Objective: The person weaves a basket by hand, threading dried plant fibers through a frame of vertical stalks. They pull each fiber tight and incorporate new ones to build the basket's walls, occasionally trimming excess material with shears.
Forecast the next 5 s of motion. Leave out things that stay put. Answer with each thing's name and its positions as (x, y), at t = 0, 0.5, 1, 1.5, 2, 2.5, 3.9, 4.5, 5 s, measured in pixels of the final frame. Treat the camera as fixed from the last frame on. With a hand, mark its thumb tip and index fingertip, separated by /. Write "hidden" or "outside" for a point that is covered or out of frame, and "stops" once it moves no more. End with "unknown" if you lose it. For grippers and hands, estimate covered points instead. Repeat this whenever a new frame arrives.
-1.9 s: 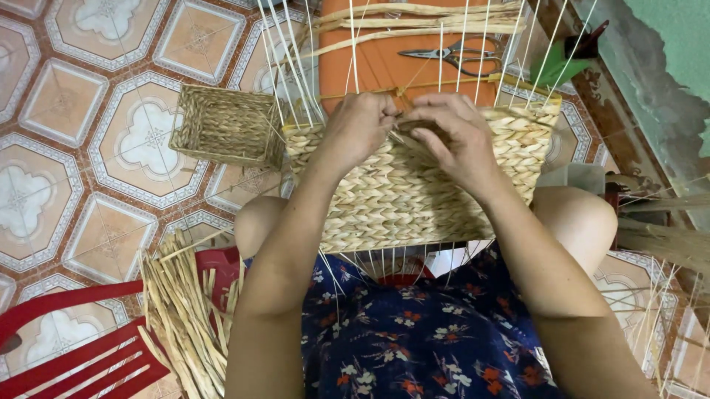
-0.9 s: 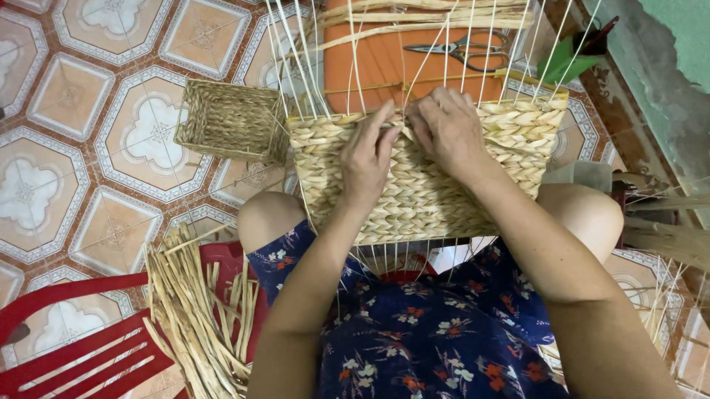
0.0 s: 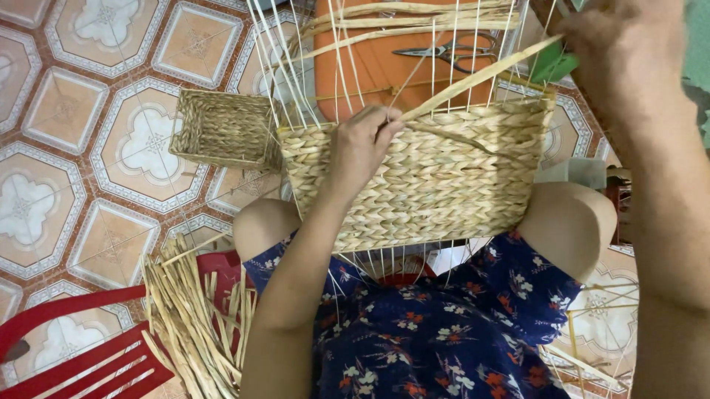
long dried fiber strand: (479, 75) (471, 142) (451, 140) (465, 122) (477, 124) (473, 124) hidden hidden hidden
short dried fiber strand: (466, 141) (407, 58) (395, 70) hidden hidden hidden (460, 136) stops
left hand: (403, 125)/(398, 122) (395, 150)/(397, 141) (395, 149)/(393, 139) (393, 144)/(394, 137) (395, 155)/(396, 145) (393, 149)/(397, 141) (374, 127)/(374, 114) (406, 114)/(413, 105) (434, 123)/(435, 121)
right hand: (581, 39)/(576, 35) (408, 127)/(404, 121) (392, 134)/(402, 127) (407, 96)/(403, 95) (413, 120)/(406, 114) (407, 123)/(407, 115) (444, 110)/(442, 112) (440, 112)/(433, 112) (437, 110)/(428, 112)

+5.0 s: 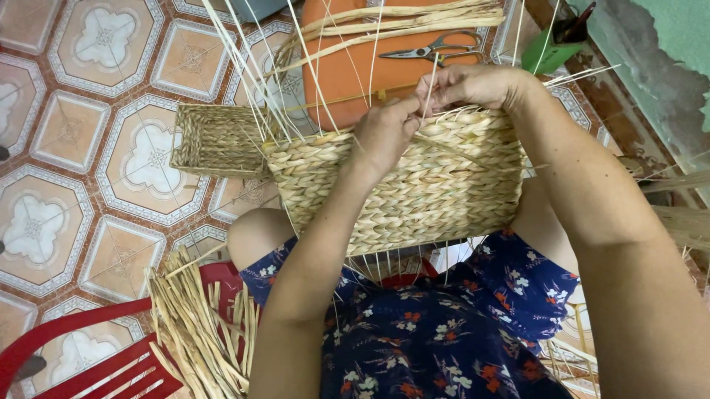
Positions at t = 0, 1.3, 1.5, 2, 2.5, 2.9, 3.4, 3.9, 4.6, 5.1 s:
long dried fiber strand: hidden (409, 183) (451, 207) (490, 248) (588, 125) (587, 138) (589, 137) (585, 130) stops
left hand: (425, 122)/(425, 120) (413, 192)/(421, 190) (472, 225)/(482, 221) (501, 288)/(544, 288) (331, 154)/(309, 126) (351, 142)/(345, 123) (343, 131)/(344, 129) (252, 119)/(236, 106) (280, 149)/(244, 135) (334, 96)/(338, 92)
right hand: (429, 107)/(420, 110) (434, 138)/(429, 122) (408, 163)/(410, 127) (413, 152)/(413, 134) (512, 109)/(498, 111) (532, 101)/(520, 106) (532, 104)/(522, 105) (535, 105)/(525, 107) (540, 107)/(528, 104) (543, 109)/(531, 105)

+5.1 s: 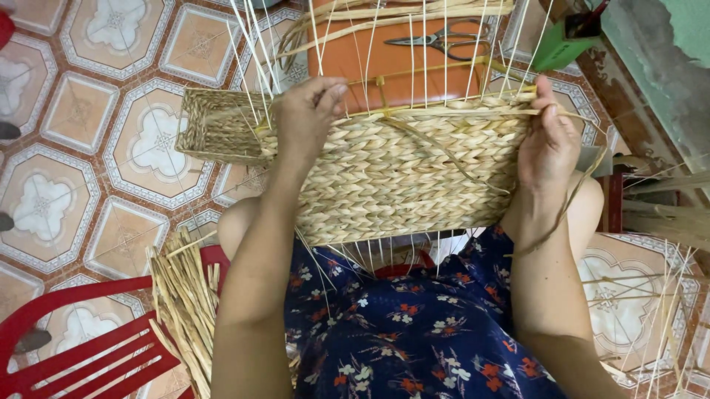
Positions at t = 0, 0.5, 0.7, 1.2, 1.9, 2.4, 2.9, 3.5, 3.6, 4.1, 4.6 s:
large unfinished woven basket: (402, 173) (401, 173) (394, 173) (393, 174) (397, 174) (397, 174) (394, 174) (395, 177) (396, 176) (388, 176) (394, 176)
long dried fiber strand: (599, 131) (593, 153) (585, 153) (590, 150) (567, 181) (584, 196) (616, 159) (583, 128) (613, 130) (466, 116) (575, 156)
short dried fiber strand: (444, 153) (444, 153) (436, 137) (427, 109) (460, 109) (433, 132) hidden hidden hidden hidden hidden
left hand: (341, 87)/(345, 83) (331, 127)/(333, 131) (366, 132)/(371, 113) (396, 129)/(399, 109) (404, 110)/(398, 112) (409, 107)/(411, 106) (422, 117)/(420, 112) (421, 109)/(419, 106) (428, 110)/(425, 107) (429, 108)/(427, 112) (430, 114)/(427, 96)
right hand: (553, 109)/(541, 104) (541, 146)/(529, 150) (454, 160)/(449, 148) (483, 111)/(470, 122) (410, 131)/(410, 128) (461, 119)/(470, 115) (457, 124)/(454, 118) (482, 97)/(474, 106) (472, 127)/(459, 129) (485, 125)/(493, 118) (466, 137)/(475, 126)

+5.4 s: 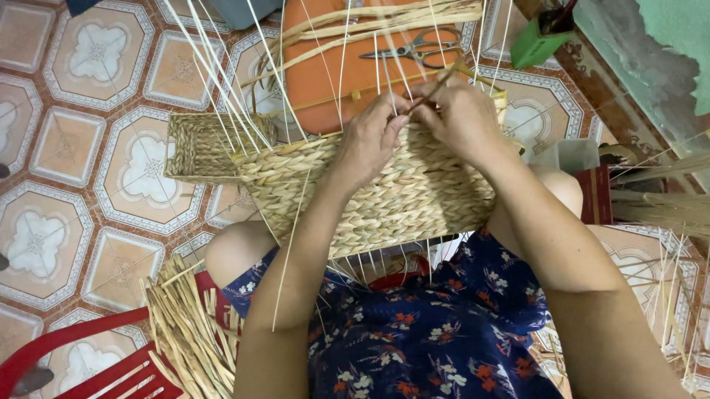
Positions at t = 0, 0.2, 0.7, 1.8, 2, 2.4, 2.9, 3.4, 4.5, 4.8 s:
large unfinished woven basket: (375, 184) (372, 182) (367, 182) (372, 180) (372, 180) (372, 180) (372, 180) (372, 180) (357, 181) (358, 182)
long dried fiber strand: (444, 80) (438, 94) (425, 126) (463, 128) (463, 128) (463, 128) (463, 128) (463, 128) hidden hidden
pale dried fiber strand: hidden hidden hidden hidden hidden hidden (215, 319) (315, 287) (415, 112) (406, 121)
left hand: (407, 116)/(402, 109) (409, 113)/(403, 109) (406, 115)/(409, 110) (213, 311)/(208, 316) (234, 314)/(223, 318) (241, 319)/(230, 328) (209, 301)/(215, 295) (404, 208)/(399, 205) (400, 125)/(394, 119) (399, 138)/(393, 133)
right hand: (419, 107)/(418, 98) (432, 107)/(429, 110) (442, 117)/(452, 112) (567, 72)/(554, 88) (557, 75)/(546, 89) (552, 77)/(543, 91) (556, 88)/(546, 96) (425, 208)/(418, 200) (420, 117)/(422, 111) (413, 117)/(416, 111)

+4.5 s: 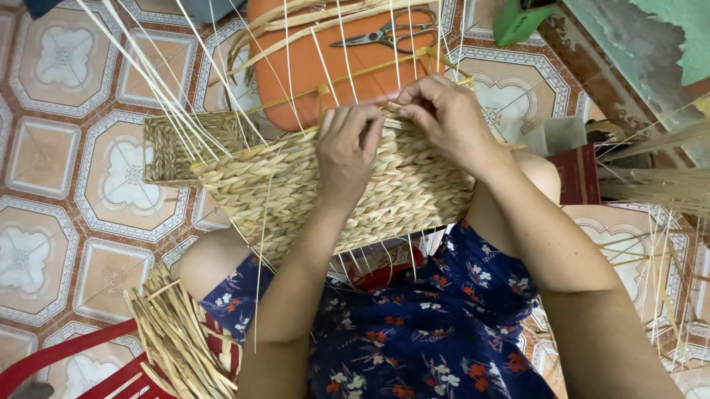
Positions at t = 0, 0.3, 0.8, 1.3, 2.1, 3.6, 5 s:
pale dried fiber strand: (397, 109) (389, 118) (405, 125) (474, 63) (512, 65) (531, 48) (433, 104)
left hand: (384, 122)/(377, 117) (383, 136)/(376, 131) (379, 116)/(374, 116) (385, 119)/(385, 110) (389, 106)/(390, 109) (415, 105)/(409, 100) (417, 105)/(421, 104)
right hand: (403, 113)/(404, 107) (395, 114)/(399, 107) (409, 140)/(420, 126) (412, 117)/(412, 108) (449, 108)/(442, 90) (436, 116)/(439, 107) (451, 110)/(461, 102)

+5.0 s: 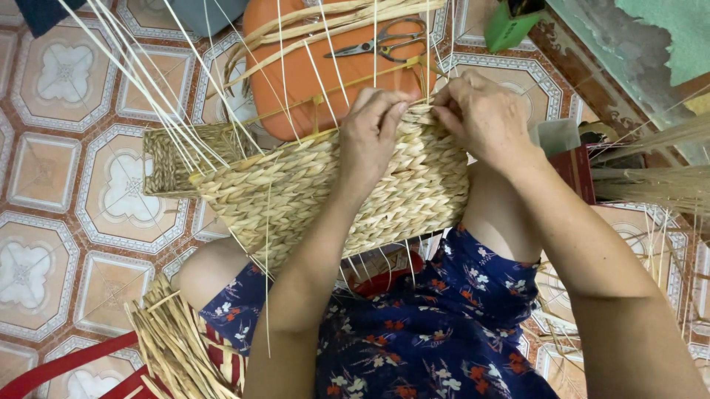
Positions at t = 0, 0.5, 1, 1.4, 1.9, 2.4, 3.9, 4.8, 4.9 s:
pale dried fiber strand: (422, 109) (435, 111) (473, 89) (488, 82) (447, 136) (444, 133) (505, 116) (468, 113) (471, 104)
left hand: (406, 110)/(410, 108) (412, 112)/(411, 106) (411, 108)/(408, 104) (424, 107)/(418, 105) (428, 104)/(430, 104) (421, 112)/(415, 86) (445, 103)/(447, 97) (441, 100)/(443, 95) (452, 112)/(448, 96)
right hand: (440, 114)/(449, 106) (454, 125)/(458, 117) (424, 95)/(425, 86) (469, 112)/(456, 111) (471, 110)/(476, 107) (448, 142)/(455, 127) (471, 101)/(472, 90) (554, 110)/(554, 106) (593, 82)/(598, 79)

